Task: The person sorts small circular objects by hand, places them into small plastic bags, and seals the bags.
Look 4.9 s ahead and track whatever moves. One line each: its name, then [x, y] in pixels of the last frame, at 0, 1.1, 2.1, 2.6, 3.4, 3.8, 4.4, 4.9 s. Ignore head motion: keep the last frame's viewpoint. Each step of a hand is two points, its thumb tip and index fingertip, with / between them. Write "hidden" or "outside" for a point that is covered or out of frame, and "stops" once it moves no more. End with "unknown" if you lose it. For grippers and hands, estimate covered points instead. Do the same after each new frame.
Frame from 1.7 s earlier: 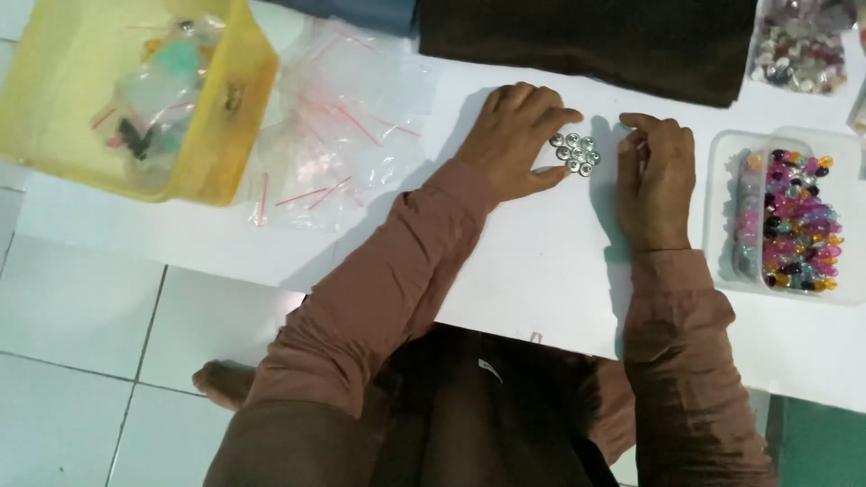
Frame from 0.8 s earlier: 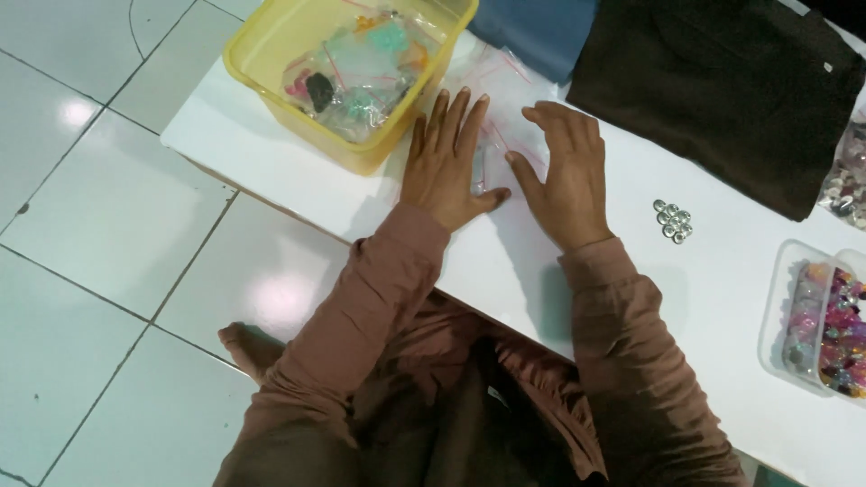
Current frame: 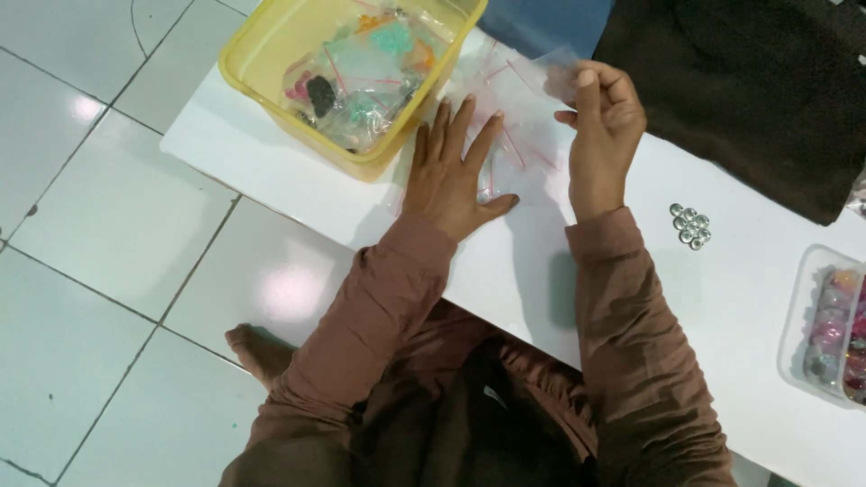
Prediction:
small clear zip bag with red seal: [558, 74] [715, 200] [725, 213] [713, 212] [702, 211] [705, 209] [706, 182] [715, 189]
left hand: [513, 200]/[497, 114] [748, 178]/[723, 196] [722, 211]/[723, 204] [710, 229]/[719, 211] [704, 229]/[719, 200] [716, 229]/[728, 193] [729, 201]/[736, 167] [735, 214]/[743, 179]
right hand: [587, 73]/[576, 72] [768, 222]/[787, 197] [740, 221]/[751, 211] [724, 227]/[741, 229] [709, 224]/[724, 209] [705, 223]/[725, 207] [740, 224]/[760, 196] [704, 236]/[698, 227]

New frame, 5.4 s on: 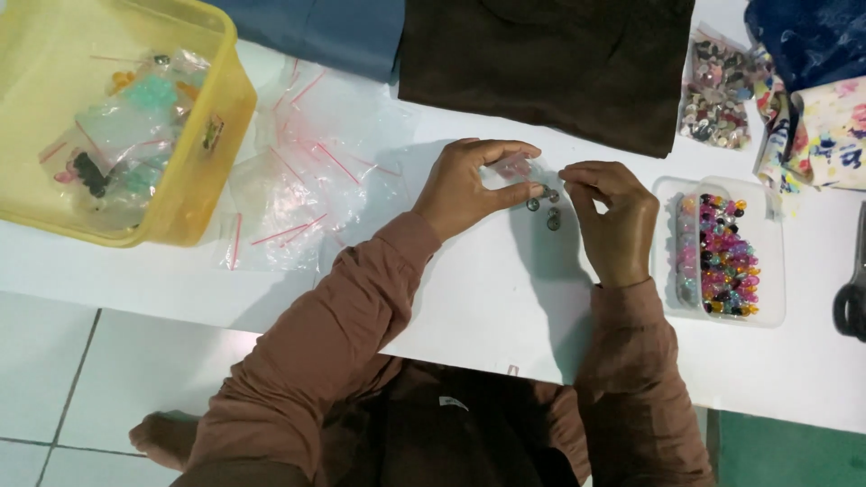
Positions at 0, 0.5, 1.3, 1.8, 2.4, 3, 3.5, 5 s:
right hand: [571, 184]/[564, 175] [579, 152]/[563, 141] [552, 199]/[542, 195] [569, 190]/[564, 179] [558, 150]/[538, 145] [563, 229]/[547, 215] [569, 198]/[558, 193] [575, 204]/[560, 203]

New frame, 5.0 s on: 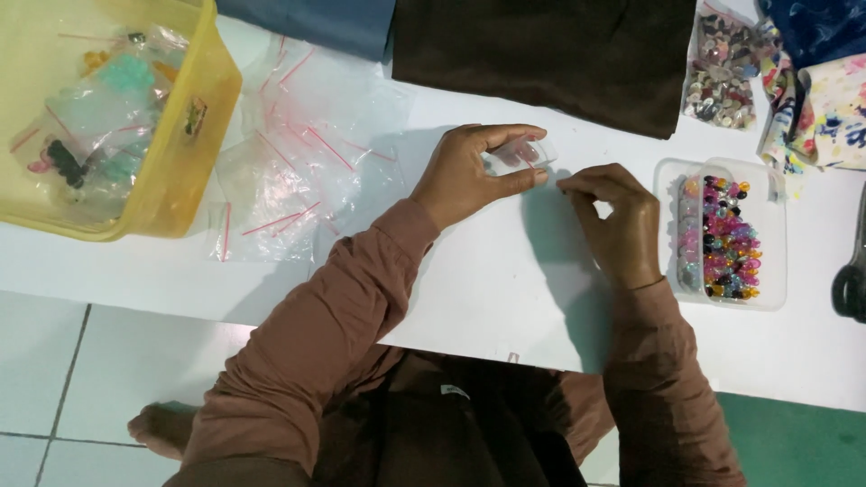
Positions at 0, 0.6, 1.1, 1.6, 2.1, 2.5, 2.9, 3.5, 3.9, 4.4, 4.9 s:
small clear zip bag with red seal: [520, 154] [517, 154] [527, 159] [547, 145] [542, 153] [540, 133] [533, 146] [536, 177] [536, 180] stops
bunch of small round silver buttons: [563, 187] [539, 181] [518, 177] [543, 175] [546, 182] [536, 166] [539, 178] [532, 195] [533, 200] stops
left hand: [538, 180]/[540, 137] [540, 157]/[545, 132] [523, 131]/[548, 136] [540, 184]/[545, 133] [546, 193]/[545, 122] [531, 170]/[530, 115] [534, 181]/[534, 122] [541, 157]/[540, 149] [543, 158]/[543, 152] stops
right hand: [576, 186]/[560, 185] [575, 126]/[567, 110] [546, 149]/[552, 125] [560, 148]/[559, 146] [560, 148]/[559, 140] [541, 167]/[554, 140] [550, 161]/[555, 142] [551, 154]/[551, 152] [546, 155]/[552, 148] [547, 156]/[550, 157] [549, 158]/[551, 159]

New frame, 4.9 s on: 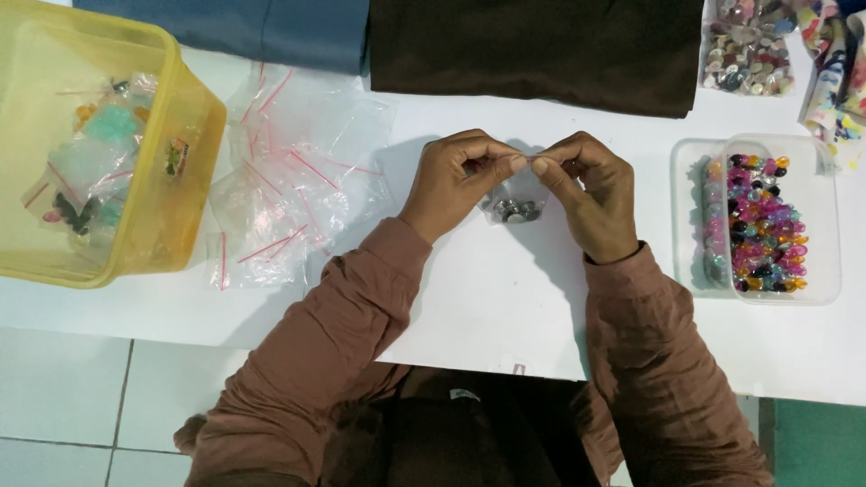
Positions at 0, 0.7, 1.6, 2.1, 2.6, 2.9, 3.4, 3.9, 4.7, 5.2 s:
small clear zip bag with red seal: [517, 189] [516, 189] [514, 157] [513, 174] [513, 174] [520, 172] [534, 158] [520, 158] [517, 174] [511, 185]
bunch of small round silver buttons: [516, 210] [515, 209] [522, 128] [519, 157] [522, 163] [525, 158] [546, 164] [518, 161] [517, 187] [508, 202]
left hand: [521, 160]/[524, 159] [521, 159]/[521, 156] [505, 158]/[511, 99] [508, 145]/[516, 130] [516, 172]/[514, 130] [517, 166]/[516, 128] [502, 134]/[506, 108] [514, 163]/[514, 108] [515, 184]/[514, 126] [519, 158]/[523, 154]
right hand: [534, 159]/[536, 159] [527, 160]/[533, 155] [572, 138]/[573, 113] [552, 148]/[549, 143] [551, 147]/[545, 141] [529, 168]/[539, 162] [534, 161]/[542, 154] [557, 143]/[559, 121] [546, 153]/[540, 145] [529, 157]/[532, 155]

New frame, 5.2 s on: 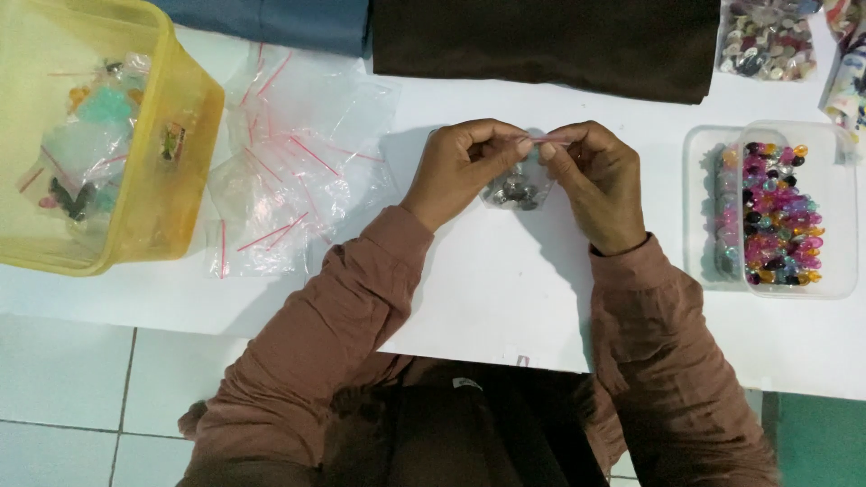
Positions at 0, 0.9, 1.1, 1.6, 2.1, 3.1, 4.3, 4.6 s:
small clear zip bag with red seal: [518, 173] [528, 163] [527, 150] [551, 128] [563, 114] [528, 172] [566, 109] [554, 103]
bunch of small round silver buttons: [514, 191] [522, 183] [521, 173] [545, 158] [553, 141] [535, 141] [540, 144] [532, 143]
left hand: [528, 145]/[531, 141] [526, 128]/[525, 135] [517, 115]/[523, 124] [535, 159]/[537, 124] [528, 138]/[529, 104] [527, 159]/[524, 97] [528, 158]/[530, 123] [525, 157]/[527, 119]
right hand: [538, 145]/[540, 142] [540, 158]/[543, 143] [528, 175]/[533, 164] [552, 144]/[547, 137] [552, 149]/[560, 137] [560, 155]/[550, 140] [534, 156]/[541, 140] [526, 165]/[540, 142]

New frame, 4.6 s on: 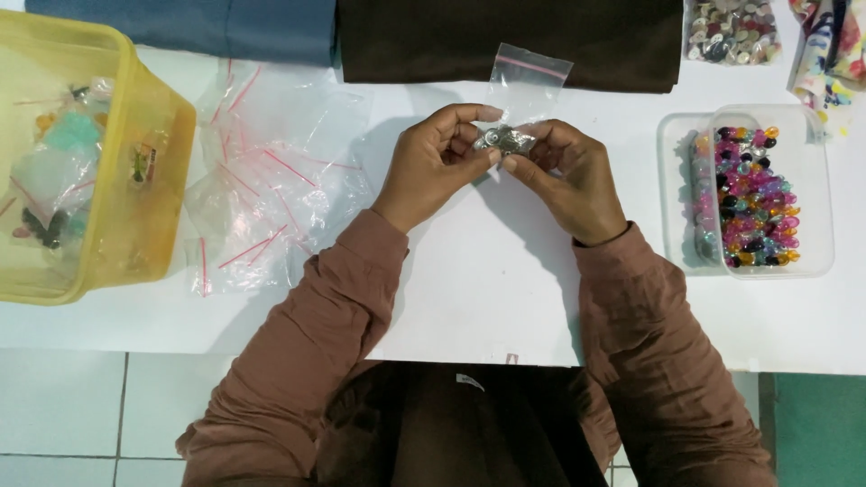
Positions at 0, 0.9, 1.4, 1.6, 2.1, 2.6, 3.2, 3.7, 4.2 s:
small clear zip bag with red seal: [521, 100] [514, 146] [514, 149] [514, 149] [510, 153] [489, 168] [488, 176] [493, 178] [486, 138]
bunch of small round silver buttons: [503, 141] [541, 138] [538, 142] [537, 147] [528, 152] [505, 163] [505, 170] [504, 183] [491, 150]
left hand: [497, 154]/[496, 117] [487, 151]/[496, 115] [489, 153]/[497, 118] [489, 152]/[498, 118] [503, 158]/[503, 112] [508, 181]/[508, 115] [509, 189]/[513, 121] [504, 178]/[511, 124] [473, 125]/[456, 74]
right hand: [499, 162]/[512, 139] [553, 120]/[556, 98] [553, 127]/[557, 94] [547, 129]/[554, 97] [542, 133]/[547, 102] [523, 148]/[526, 119] [510, 149]/[513, 124] [517, 146]/[520, 126] [522, 156]/[520, 120]

